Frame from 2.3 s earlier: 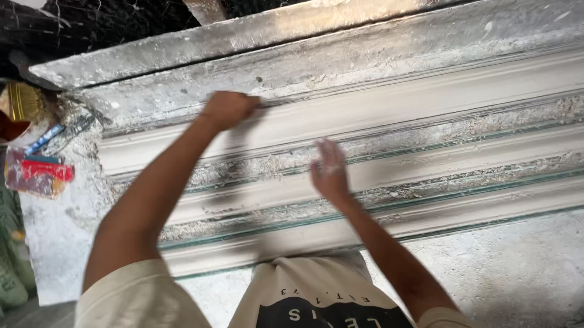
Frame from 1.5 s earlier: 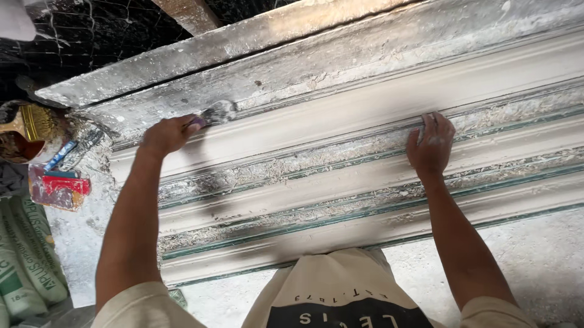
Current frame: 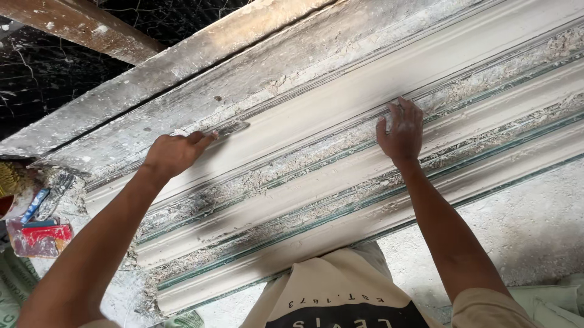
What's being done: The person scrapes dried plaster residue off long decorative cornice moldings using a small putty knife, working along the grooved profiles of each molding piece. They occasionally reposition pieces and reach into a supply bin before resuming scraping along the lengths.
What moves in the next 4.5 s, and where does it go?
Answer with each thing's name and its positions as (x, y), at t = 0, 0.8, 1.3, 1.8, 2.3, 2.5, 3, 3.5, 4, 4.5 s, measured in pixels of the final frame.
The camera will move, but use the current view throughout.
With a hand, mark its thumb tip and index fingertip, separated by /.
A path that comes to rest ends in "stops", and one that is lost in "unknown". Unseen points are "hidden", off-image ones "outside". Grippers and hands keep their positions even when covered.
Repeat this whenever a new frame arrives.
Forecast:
purple-handled putty knife: (215, 134) (234, 114) (359, 58) (286, 87) (273, 93) (269, 97) (317, 91) (383, 53) (430, 36) (302, 79)
left hand: (199, 142)/(224, 129) (233, 123)/(227, 109) (355, 63)/(350, 58) (286, 92)/(280, 86) (271, 98)/(267, 89) (268, 103)/(262, 92) (303, 105)/(310, 88) (366, 57)/(372, 57) (419, 44)/(417, 44) (315, 80)/(300, 77)
right hand: (384, 118)/(392, 105) (450, 98)/(453, 82) (473, 84)/(478, 64) (473, 85)/(477, 67) (473, 86)/(476, 67) (473, 89)/(476, 69) (471, 89)/(476, 70) (468, 88)/(472, 68) (454, 91)/(460, 73) (521, 78)/(524, 59)

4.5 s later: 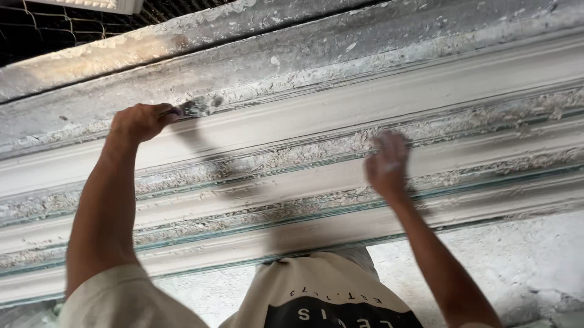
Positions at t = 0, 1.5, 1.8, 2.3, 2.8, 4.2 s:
purple-handled putty knife: (178, 112) (268, 94) (288, 91) (302, 103) (206, 121) (282, 88)
left hand: (186, 116)/(182, 109) (264, 102)/(260, 101) (282, 98)/(279, 94) (284, 113)/(295, 103) (194, 133)/(215, 117) (278, 93)/(277, 85)
right hand: (372, 155)/(374, 139) (402, 134)/(410, 118) (405, 134)/(411, 117) (401, 135)/(411, 119) stops

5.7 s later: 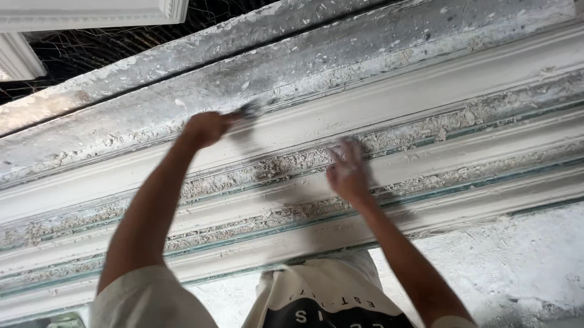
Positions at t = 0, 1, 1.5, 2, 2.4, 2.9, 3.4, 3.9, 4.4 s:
purple-handled putty knife: (234, 116) (253, 110) (319, 94) (379, 88) (266, 118) (367, 80) (320, 90) (315, 94) (396, 68)
left hand: (237, 123)/(248, 116) (253, 120)/(259, 111) (302, 107)/(321, 85) (364, 96)/(372, 85) (251, 126)/(267, 112) (354, 85)/(361, 80) (320, 93)/(314, 91) (310, 100)/(306, 94) (397, 71)/(388, 72)
right hand: (331, 164)/(329, 146) (404, 138)/(409, 122) (404, 136)/(408, 121) (404, 138)/(408, 123) (401, 139)/(406, 123) (403, 138)/(406, 122) (402, 137)/(404, 121) (396, 142)/(399, 126) (387, 146)/(391, 128)

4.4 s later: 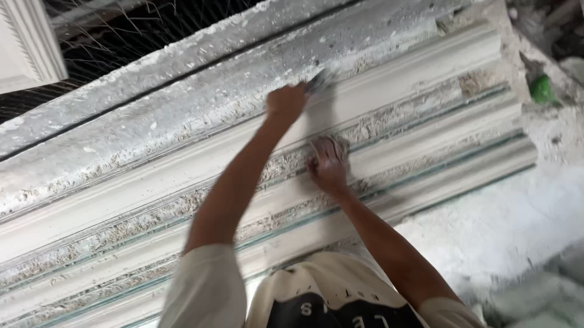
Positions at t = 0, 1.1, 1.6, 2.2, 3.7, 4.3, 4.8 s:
purple-handled putty knife: (308, 87) (262, 126) (258, 124) (279, 116) (291, 105) (254, 112) (299, 91)
left hand: (309, 91)/(303, 91) (255, 139)/(263, 126) (251, 135)/(261, 122) (267, 128)/(276, 114) (284, 117)/(289, 104) (252, 118)/(249, 109) (306, 92)/(302, 85)
right hand: (314, 159)/(315, 142) (406, 118)/(417, 95) (404, 118)/(420, 92) (405, 117)/(417, 93) (406, 117)/(415, 96) (403, 116)/(415, 95) (401, 115)/(415, 92)

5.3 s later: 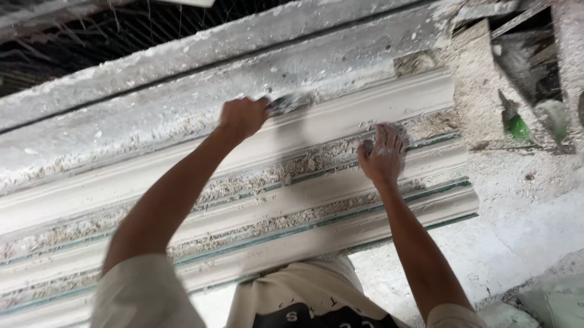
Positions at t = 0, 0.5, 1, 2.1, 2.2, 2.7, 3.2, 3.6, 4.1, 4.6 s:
purple-handled putty knife: (271, 107) (291, 102) (280, 112) (374, 90) (365, 90) (395, 84) (403, 78) (403, 74) (369, 91) (238, 245)
left hand: (267, 111)/(265, 103) (284, 108)/(277, 101) (276, 117)/(284, 105) (357, 91)/(357, 91) (352, 91)/(350, 92) (381, 86)/(377, 90) (388, 77)/(381, 80) (391, 70)/(386, 73) (366, 105)/(374, 89) (249, 248)/(233, 246)
right hand: (363, 145)/(377, 125) (366, 141)/(377, 123) (363, 144)/(375, 125) (362, 155)/(374, 136) (362, 155)/(373, 136) (358, 158)/(371, 137) (347, 154)/(362, 136) (341, 155)/(358, 135) (345, 146)/(362, 125) (360, 130)/(363, 109)

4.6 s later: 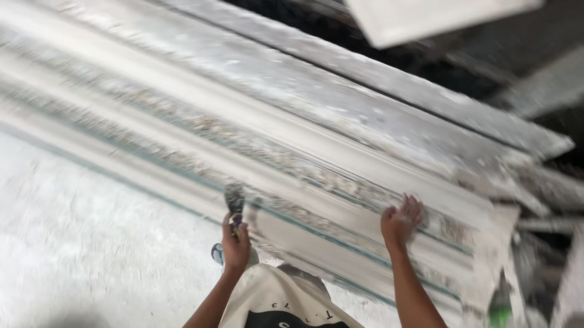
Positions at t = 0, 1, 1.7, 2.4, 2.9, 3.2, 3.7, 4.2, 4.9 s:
purple-handled putty knife: (236, 215) (86, 228) (16, 112) (20, 48) outside (11, 46) outside outside outside
left hand: (243, 224)/(231, 213) (81, 225)/(91, 224) (20, 113)/(36, 126) outside outside (18, 56)/(22, 54) (4, 47)/(8, 52) outside outside
right hand: (392, 204)/(406, 191) (132, 167)/(133, 160) (8, 125)/(14, 102) (14, 52)/(30, 46) outside (1, 48)/(19, 47) outside outside (106, 105)/(119, 97)

